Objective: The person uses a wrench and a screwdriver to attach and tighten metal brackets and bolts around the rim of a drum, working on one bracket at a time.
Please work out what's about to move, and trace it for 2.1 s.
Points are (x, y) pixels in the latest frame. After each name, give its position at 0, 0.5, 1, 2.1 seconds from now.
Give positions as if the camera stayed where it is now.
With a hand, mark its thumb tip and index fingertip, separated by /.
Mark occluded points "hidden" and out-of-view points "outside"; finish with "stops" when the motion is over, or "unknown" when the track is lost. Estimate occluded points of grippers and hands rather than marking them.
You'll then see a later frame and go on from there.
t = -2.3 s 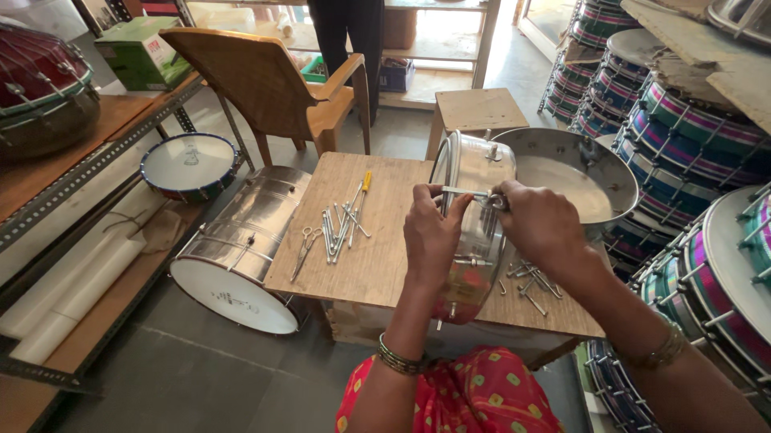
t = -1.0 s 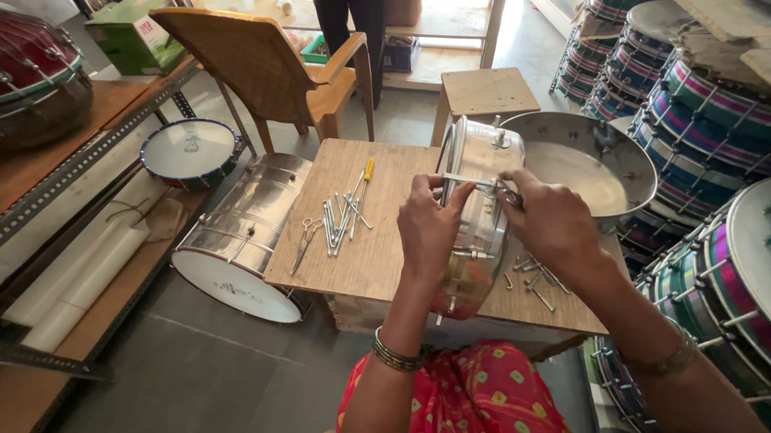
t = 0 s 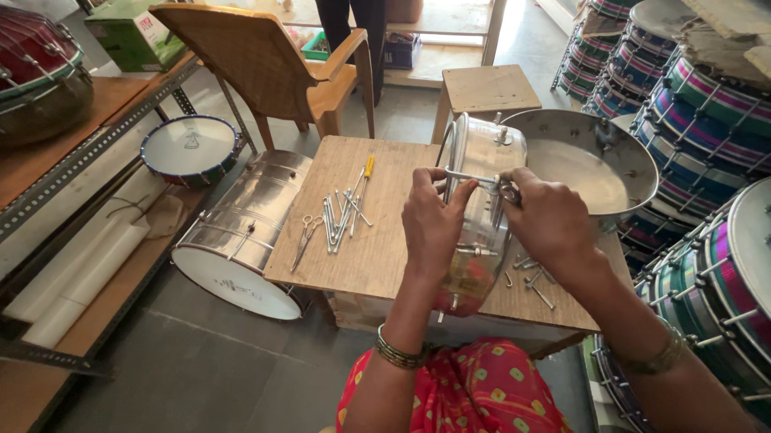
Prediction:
long steel tension bolt: (473, 178) (511, 183) (516, 166) (546, 253)
small metal wrench: (510, 190) (546, 197) (568, 158) (554, 245)
left hand: (476, 181)/(441, 176) (465, 176)/(438, 165) (457, 190)/(486, 169) (467, 177)/(444, 160)
right hand: (501, 198)/(506, 180) (534, 197)/(538, 183) (540, 157)/(542, 145) (550, 247)/(550, 237)

